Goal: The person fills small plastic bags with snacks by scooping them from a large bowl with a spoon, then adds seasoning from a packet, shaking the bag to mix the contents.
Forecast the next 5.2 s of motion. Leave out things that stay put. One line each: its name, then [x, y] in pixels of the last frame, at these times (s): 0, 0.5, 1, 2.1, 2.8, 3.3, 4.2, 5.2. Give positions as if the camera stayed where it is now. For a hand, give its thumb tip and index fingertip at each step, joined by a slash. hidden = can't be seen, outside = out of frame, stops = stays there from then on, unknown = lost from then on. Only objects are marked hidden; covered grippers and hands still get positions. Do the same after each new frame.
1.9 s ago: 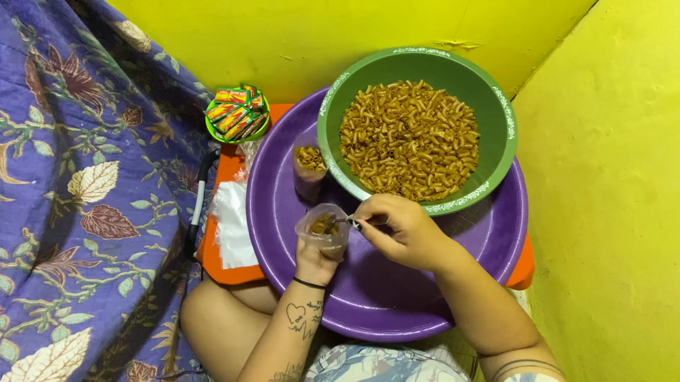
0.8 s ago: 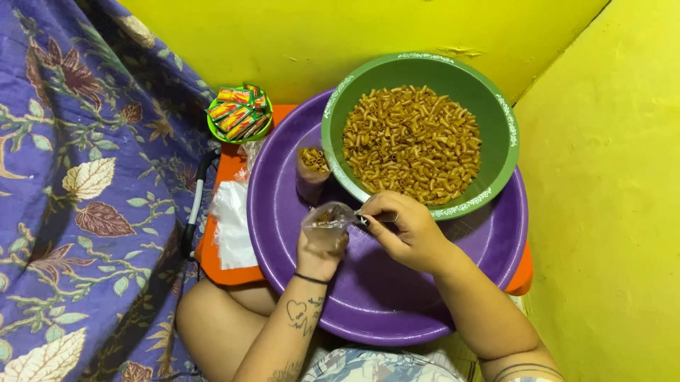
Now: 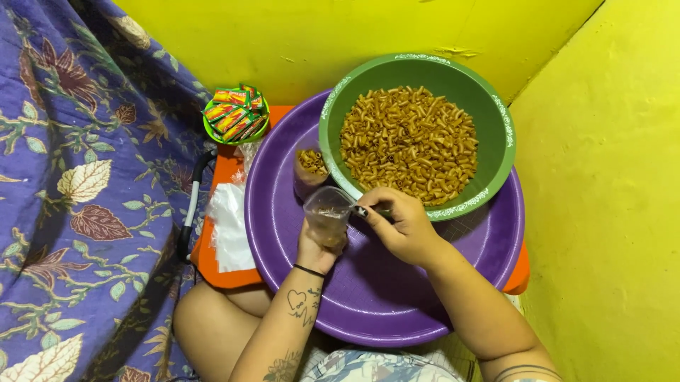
right hand: [363, 208]/[361, 213] [357, 219]/[359, 225] [367, 217]/[369, 225] [359, 216]/[356, 222] [362, 212]/[358, 215] [359, 215]/[358, 221] stops

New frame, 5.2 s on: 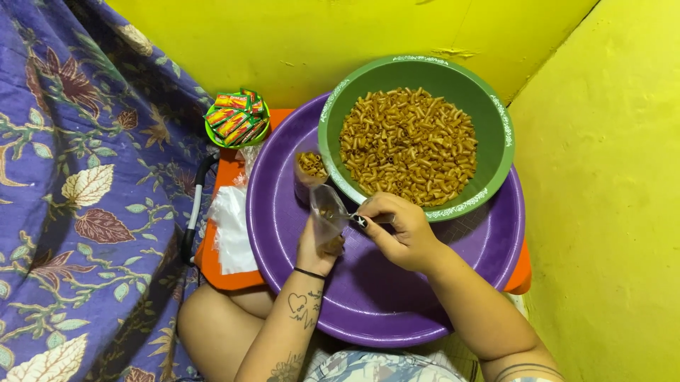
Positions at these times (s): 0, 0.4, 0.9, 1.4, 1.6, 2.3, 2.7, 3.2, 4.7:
metal spoon: [352, 216] [350, 214] [352, 217] [366, 206] [411, 162] [403, 169] [403, 173] [399, 175] [354, 218]
right hand: [363, 218]/[359, 224] [363, 217]/[358, 220] [360, 218]/[359, 226] [394, 207]/[388, 207] [444, 148]/[436, 154] [424, 155]/[420, 156] [428, 154]/[426, 156] [433, 161]/[430, 160] [359, 219]/[356, 225]

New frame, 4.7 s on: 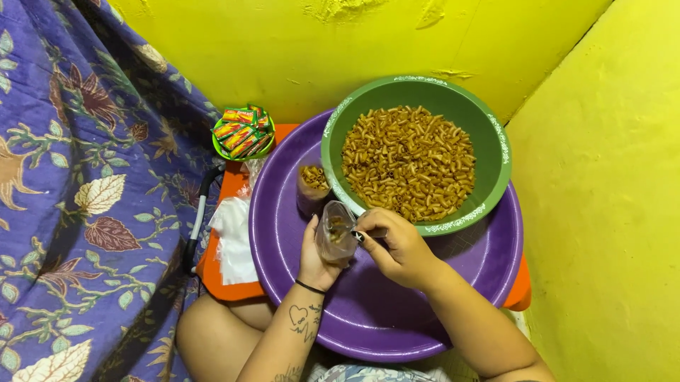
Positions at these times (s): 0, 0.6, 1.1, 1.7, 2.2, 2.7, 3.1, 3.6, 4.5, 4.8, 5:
clear plastic snack bag: [337, 232] [330, 230] [330, 246] [331, 236] [333, 232] [336, 230] [333, 231] [329, 235] [337, 230] [338, 230] [332, 229]
metal spoon: [356, 230] [353, 236] [348, 245] [356, 229] [353, 227] [356, 228] [357, 225] [352, 231] [352, 230] [351, 232] [351, 238]

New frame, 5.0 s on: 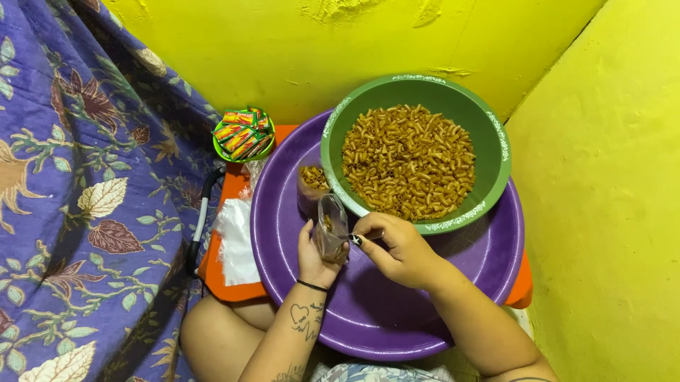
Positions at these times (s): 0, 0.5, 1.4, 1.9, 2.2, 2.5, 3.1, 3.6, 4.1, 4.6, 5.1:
metal spoon: [350, 237] [351, 233] [348, 230] [353, 226] [353, 228] [352, 228] [348, 234] [348, 232] [352, 229] [428, 161] [405, 174]
left hand: [311, 216]/[329, 218] [313, 217]/[328, 217] [309, 216]/[325, 225] [319, 219]/[331, 227] [325, 219]/[332, 224] [326, 219]/[331, 223] [316, 215]/[335, 221] [313, 216]/[328, 216] [320, 218]/[328, 220] [310, 219]/[324, 223] [316, 217]/[320, 225]
right hand: [359, 237]/[357, 241] [359, 233]/[357, 237] [361, 233]/[358, 237] [362, 228]/[361, 230] [360, 229]/[358, 231] [360, 229]/[356, 233] [356, 233]/[354, 238] [358, 233]/[356, 239] [359, 230]/[357, 234] [456, 152]/[449, 153] [428, 168]/[424, 165]

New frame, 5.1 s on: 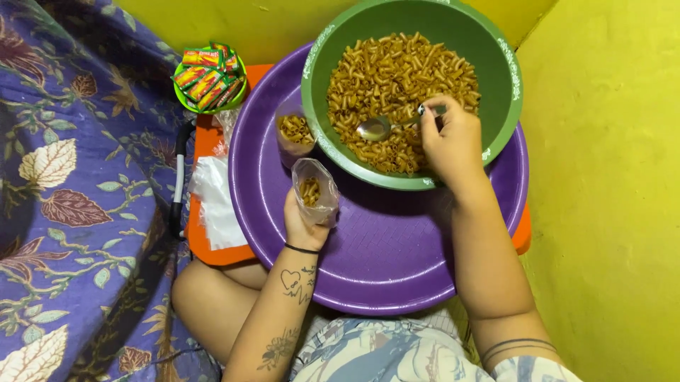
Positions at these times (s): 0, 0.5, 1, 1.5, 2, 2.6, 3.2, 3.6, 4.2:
clear plastic snack bag: [314, 192] [316, 192] [326, 184] [318, 190] [322, 194] [315, 190] [318, 188] stops
metal spoon: [402, 122] [399, 122] [376, 147] [362, 172] [336, 196] [337, 189] [334, 196] [337, 194] [337, 202]
left hand: [303, 174]/[308, 184] [302, 179]/[310, 181] [303, 175]/[317, 178] [300, 175]/[317, 177] [307, 177]/[315, 180] [302, 174]/[320, 175] [306, 178]/[317, 176] [314, 181]/[319, 186] [308, 176]/[318, 180]
right hand: [428, 114]/[423, 110] [432, 107]/[423, 108] [411, 143]/[406, 142] [393, 176]/[385, 176] [343, 197]/[340, 201] [346, 196]/[341, 196] [345, 199]/[342, 204] [344, 196]/[344, 201] [349, 201]/[347, 210]

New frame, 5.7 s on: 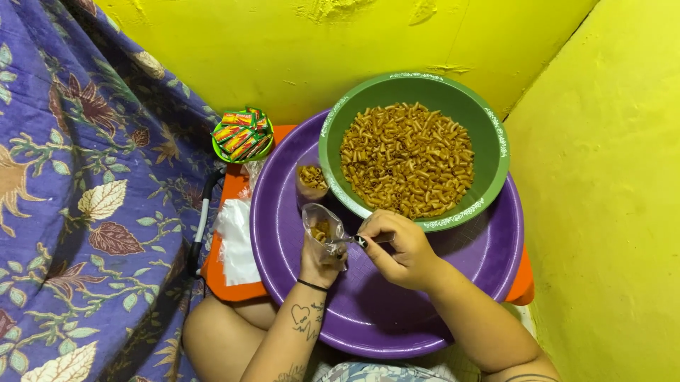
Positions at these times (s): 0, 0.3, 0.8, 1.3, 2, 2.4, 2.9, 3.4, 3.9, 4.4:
clear plastic snack bag: [324, 233] [333, 229] [333, 238] [337, 244] [334, 234] [332, 234] [330, 233] [328, 235] [331, 233] [335, 233]
metal spoon: [352, 239] [353, 232] [351, 236] [348, 243] [345, 238] [350, 230] [398, 175] [415, 173] [405, 174] [412, 173]
left hand: [311, 215]/[331, 220] [303, 216]/[332, 218] [311, 217]/[331, 218] [315, 222]/[332, 223] [320, 219]/[333, 224] [317, 221]/[337, 228] [321, 218]/[323, 224] [319, 220]/[323, 229] [322, 223]/[325, 229] [316, 222]/[324, 224]
right hand: [362, 237]/[363, 246] [360, 234]/[360, 241] [356, 237]/[359, 244] [355, 241]/[356, 247] [351, 237]/[351, 240] [358, 229]/[355, 233] [437, 173]/[425, 172] [437, 166]/[435, 162] [425, 168]/[419, 166] [447, 160]/[436, 160]

